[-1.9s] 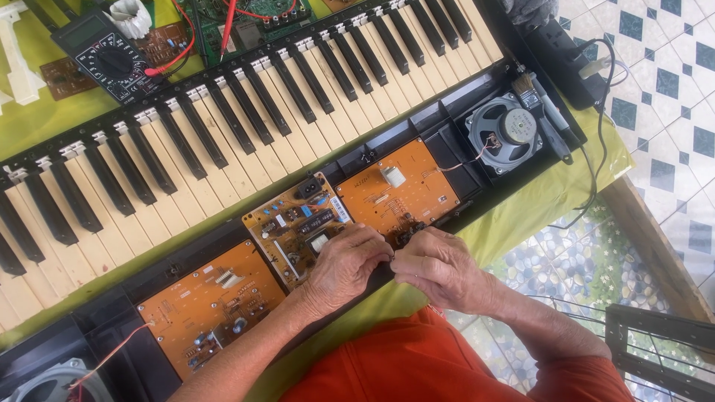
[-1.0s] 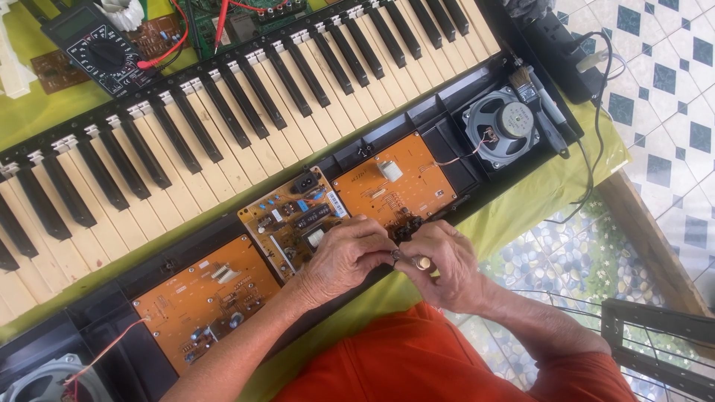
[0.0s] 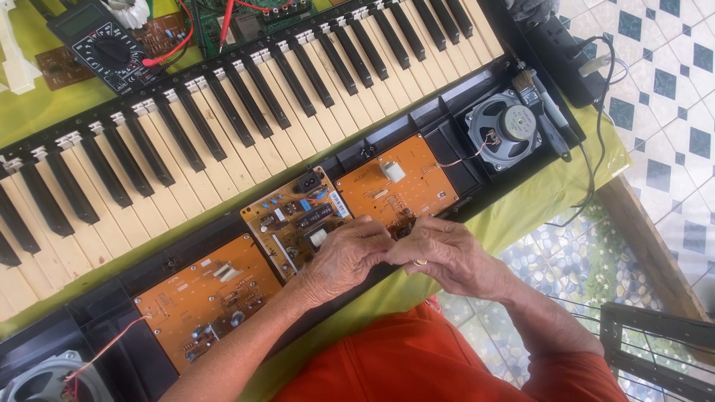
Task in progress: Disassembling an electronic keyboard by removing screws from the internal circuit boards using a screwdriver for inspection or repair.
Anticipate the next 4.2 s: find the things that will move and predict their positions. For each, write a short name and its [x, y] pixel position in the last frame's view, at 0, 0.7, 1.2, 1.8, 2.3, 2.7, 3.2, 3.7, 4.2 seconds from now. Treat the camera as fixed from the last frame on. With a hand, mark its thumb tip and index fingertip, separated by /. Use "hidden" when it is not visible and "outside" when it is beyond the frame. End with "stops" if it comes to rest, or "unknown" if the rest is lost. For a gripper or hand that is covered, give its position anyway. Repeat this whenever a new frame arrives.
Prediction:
screwdriver with brass end cap: [416, 261] [413, 259] [412, 260] [411, 261] [415, 265] [414, 266] [418, 273] [532, 220] [489, 172]
left hand: [399, 254]/[395, 255] [397, 254]/[396, 253] [398, 255]/[392, 253] [398, 254]/[396, 254] [398, 255]/[392, 258] [397, 258]/[392, 261] [398, 260]/[393, 261] [374, 240]/[387, 237] [370, 228]/[365, 214]
right hand: [402, 267]/[396, 240] [397, 269]/[391, 252] [398, 271]/[382, 258] [397, 271]/[389, 257] [400, 275]/[389, 264] [394, 277]/[395, 256] [400, 278]/[401, 262] [596, 210]/[587, 207] [499, 186]/[505, 173]

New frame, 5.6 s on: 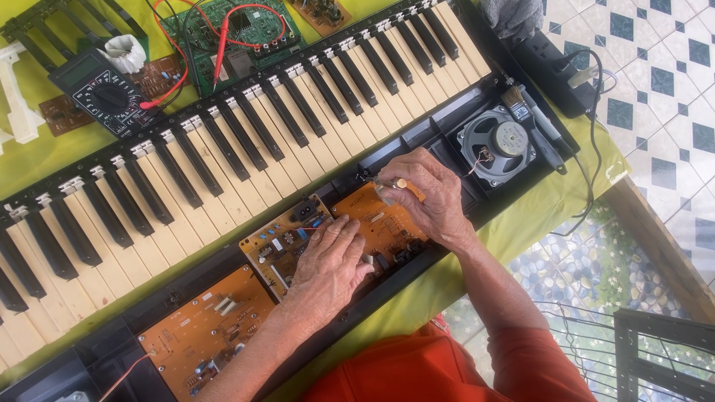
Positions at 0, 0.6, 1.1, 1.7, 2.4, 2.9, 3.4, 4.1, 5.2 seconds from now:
screwdriver with brass end cap: [391, 182] [424, 215] [471, 235] [385, 239] [397, 234] [400, 235] [423, 227] [421, 224] [416, 236]
left hand: [376, 266]/[358, 240] [361, 248]/[364, 227] [371, 227]/[380, 225] [357, 224]/[360, 202] [366, 228]/[374, 228] [368, 238]/[378, 232] [357, 274]/[368, 259] [359, 273]/[367, 259] [350, 246]/[360, 233]
right hand: [378, 191]/[378, 177] [430, 234]/[429, 217] [495, 252]/[484, 230] [368, 236]/[365, 230] [371, 233]/[375, 232] [376, 231]/[379, 232] [378, 231]/[377, 225] [379, 229]/[383, 229] [397, 250]/[397, 229]

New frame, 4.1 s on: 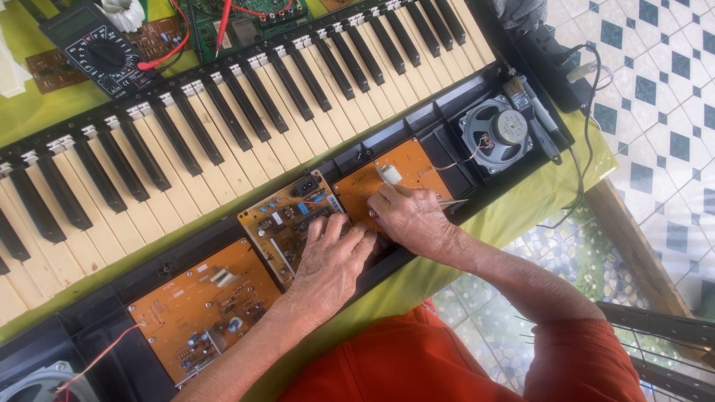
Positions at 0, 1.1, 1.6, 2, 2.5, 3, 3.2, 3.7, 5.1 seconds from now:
screwdriver with brass end cap: [422, 207] [426, 210] [415, 207] [412, 208] [408, 207] [405, 205] [397, 205] hidden [401, 193]
left hand: [360, 252]/[369, 238] [351, 225]/[362, 213] [361, 217]/[367, 213] [365, 215]/[369, 212] [365, 214]/[368, 212] [367, 213]/[368, 212] [368, 211]/[369, 212] [366, 214]/[368, 210] [390, 205]/[383, 203]
right hand: [380, 210]/[384, 210] [407, 223]/[408, 202] [399, 217]/[395, 203] [401, 217]/[397, 205] [394, 217]/[391, 205] [384, 213]/[392, 193] [387, 213]/[386, 202] [390, 210]/[384, 196] [389, 202]/[382, 178]

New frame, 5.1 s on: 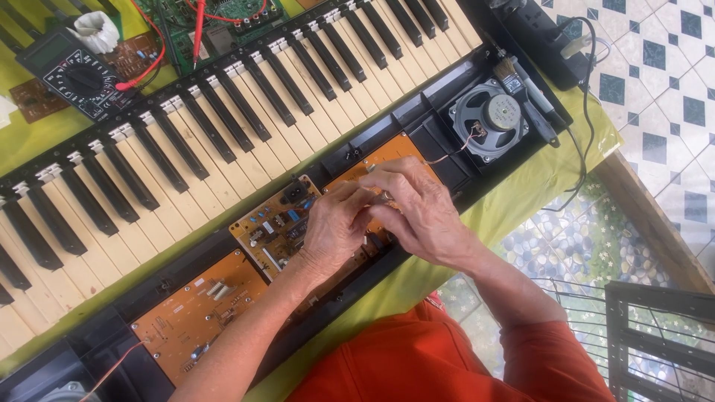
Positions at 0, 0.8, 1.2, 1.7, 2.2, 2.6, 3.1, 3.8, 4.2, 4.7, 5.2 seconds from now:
screwdriver with brass end cap: [383, 198] [388, 201] [393, 202] [387, 204] [384, 205] [381, 207] [390, 200] [364, 145] [363, 141] [374, 149] [406, 194]
left hand: [380, 206]/[374, 204] [393, 217]/[383, 212] [390, 214]/[383, 205] [392, 218]/[379, 210] [389, 216]/[380, 206] [389, 214]/[378, 209] [365, 221]/[365, 210] [369, 245]/[364, 235] [369, 245]/[364, 235] [354, 227]/[355, 221] [363, 195]/[371, 186]
right hand: [371, 208]/[363, 183] [366, 225]/[381, 192] [369, 224]/[380, 198] [373, 220]/[380, 200] [377, 217]/[378, 198] [379, 219]/[368, 210] [400, 202]/[386, 193] [356, 152]/[356, 136] [357, 147]/[355, 132] [370, 156]/[367, 141] [417, 213]/[409, 191]

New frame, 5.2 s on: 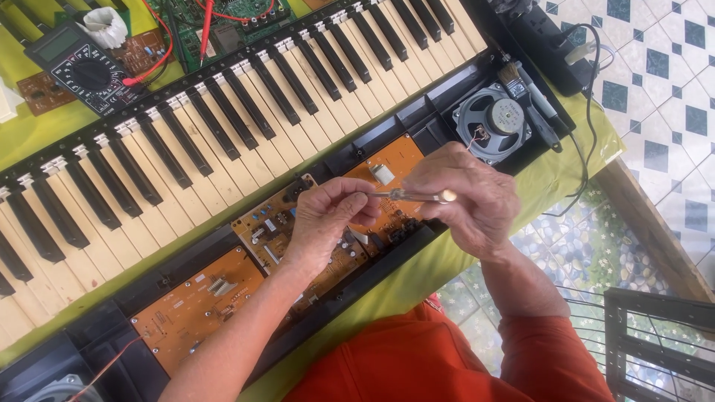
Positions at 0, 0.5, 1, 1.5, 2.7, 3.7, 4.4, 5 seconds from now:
screwdriver with brass end cap: [411, 195] [441, 206] [457, 185] [464, 183] [442, 177] [456, 182] stops
left hand: [367, 196]/[376, 187] [393, 195]/[397, 163] [403, 208]/[411, 188] [392, 247]/[395, 237] [399, 221]/[401, 212] [411, 210]/[418, 211] [405, 245]/[399, 226] [405, 245]/[398, 226]
right hand: [422, 215]/[415, 192] [403, 197]/[404, 189] [434, 178]/[436, 179] [424, 181]/[426, 182] [420, 180]/[424, 182] [428, 185]/[431, 182] [420, 183]/[420, 177] [418, 177]/[419, 177]

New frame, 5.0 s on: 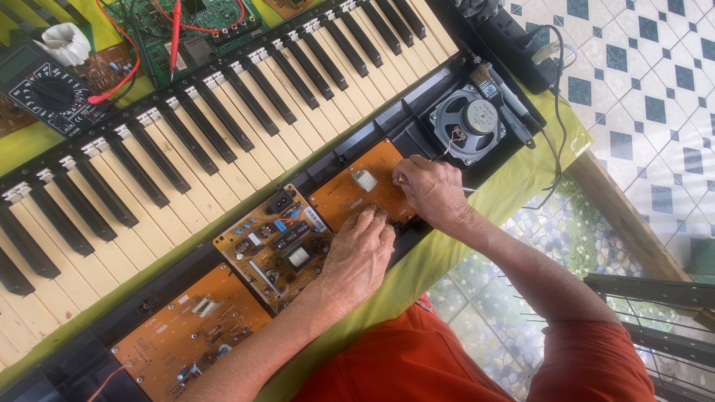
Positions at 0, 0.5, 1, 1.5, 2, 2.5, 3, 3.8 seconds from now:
screwdriver with brass end cap: [438, 185] [440, 189] [419, 173] [453, 178] [438, 178] [435, 178] [433, 176] [427, 176]
left hand: [392, 248]/[383, 230] [391, 249]/[382, 230] [391, 248]/[384, 230] [386, 220]/[394, 193] [404, 226]/[402, 173] [409, 225]/[402, 176] [411, 222]/[401, 175] [414, 219]/[403, 177]
right hand: [400, 179]/[401, 179] [399, 185]/[405, 185] [396, 175]/[411, 177] [440, 189]/[436, 177] [426, 186]/[423, 175] [422, 184]/[420, 176] [413, 179]/[427, 157] [413, 176]/[410, 159]

